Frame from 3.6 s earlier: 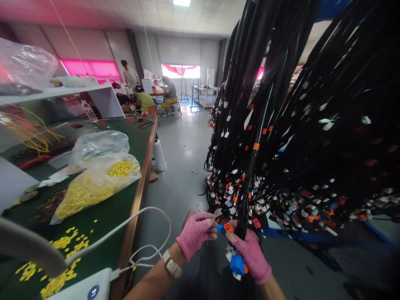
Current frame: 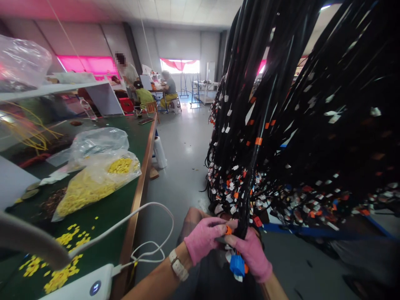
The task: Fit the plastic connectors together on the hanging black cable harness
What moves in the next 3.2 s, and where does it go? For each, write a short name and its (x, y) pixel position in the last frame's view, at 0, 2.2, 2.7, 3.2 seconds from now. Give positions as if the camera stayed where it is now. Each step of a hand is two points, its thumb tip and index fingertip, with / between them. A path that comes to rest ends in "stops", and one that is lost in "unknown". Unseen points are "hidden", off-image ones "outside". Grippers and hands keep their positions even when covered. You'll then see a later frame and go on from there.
black cable harness with blue and orange connectors: (237, 242) (248, 243) (238, 243) (232, 238)
left hand: (227, 228)/(229, 226) (218, 219)/(214, 221) (233, 255)/(240, 236) (224, 235)/(227, 225)
right hand: (225, 237)/(224, 230) (242, 220)/(238, 212) (232, 224)/(230, 215) (239, 230)/(231, 221)

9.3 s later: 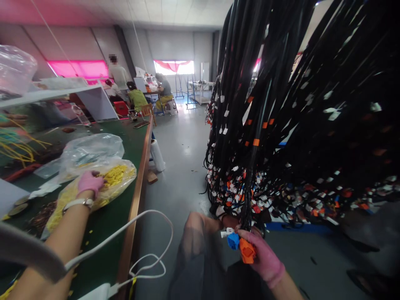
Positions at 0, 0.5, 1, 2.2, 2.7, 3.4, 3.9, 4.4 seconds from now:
black cable harness with blue and orange connectors: (243, 243) (243, 247) (243, 253) (240, 247) (241, 247) (240, 246) stops
small yellow plastic connector insert: hidden hidden (190, 268) (222, 241) (227, 239) (226, 238) (224, 234) (226, 238)

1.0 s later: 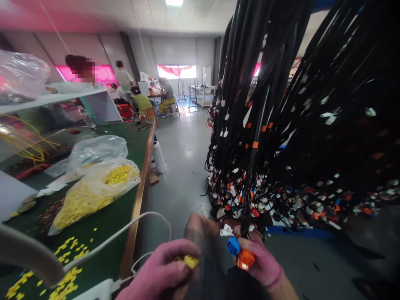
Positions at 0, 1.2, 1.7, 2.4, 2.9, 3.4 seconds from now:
small yellow plastic connector insert: (191, 262) (222, 240) (226, 238) (225, 237) (223, 233) (225, 237)
left hand: (189, 273)/(193, 260) (224, 238)/(222, 237) (221, 238)/(227, 237) (220, 235)/(224, 235) (221, 231)/(222, 234) (221, 235)/(219, 243)
right hand: (241, 246)/(238, 235) (235, 235)/(233, 233) (236, 229)/(234, 237) (234, 230)/(232, 233) (236, 230)/(232, 233) (231, 233)/(228, 233)

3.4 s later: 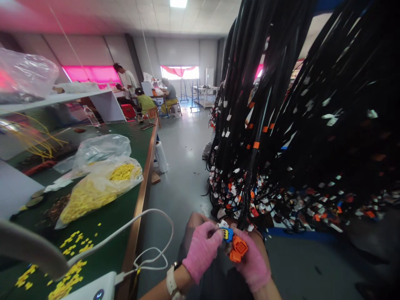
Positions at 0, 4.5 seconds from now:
left hand: (222, 232)/(220, 240) (224, 246)/(221, 235)

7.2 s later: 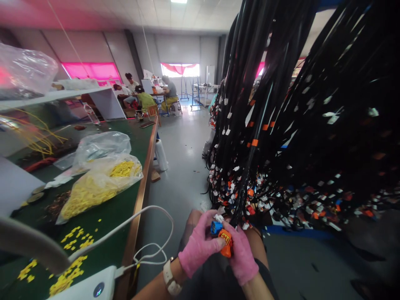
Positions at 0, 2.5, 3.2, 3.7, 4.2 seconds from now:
black cable harness with blue and orange connectors: (224, 237) (227, 242) (232, 242) (230, 240) (223, 234)
small yellow plastic connector insert: hidden (217, 239) (227, 239) (222, 233) hidden
small yellow plastic connector insert: (224, 238) hidden (238, 241) (236, 240) (226, 240)
left hand: (226, 243)/(220, 217) (227, 252)/(230, 232) (225, 251)/(233, 230) (224, 245)/(227, 229) (211, 221)/(209, 211)

